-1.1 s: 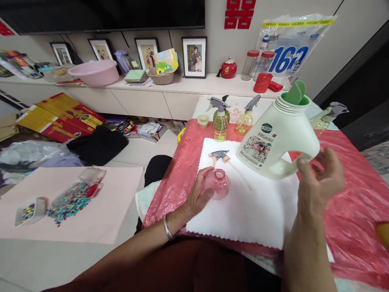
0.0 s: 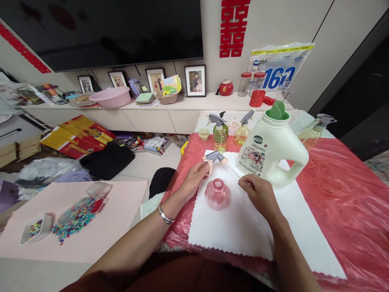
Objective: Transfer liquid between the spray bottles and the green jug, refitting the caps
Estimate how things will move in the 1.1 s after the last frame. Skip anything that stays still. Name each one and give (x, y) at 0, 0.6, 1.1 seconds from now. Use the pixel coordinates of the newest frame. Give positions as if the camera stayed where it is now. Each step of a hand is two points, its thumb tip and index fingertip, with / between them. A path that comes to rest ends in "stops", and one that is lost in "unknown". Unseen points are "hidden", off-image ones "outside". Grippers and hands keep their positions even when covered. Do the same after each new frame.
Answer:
grey and peach spray head with tube: (215, 158) (243, 158) (248, 184)
left hand: (212, 166)/(212, 169) (229, 162)/(230, 171) (232, 185)/(233, 185)
right hand: (242, 182)/(241, 187) (249, 202)/(247, 187) (250, 202)/(249, 197)

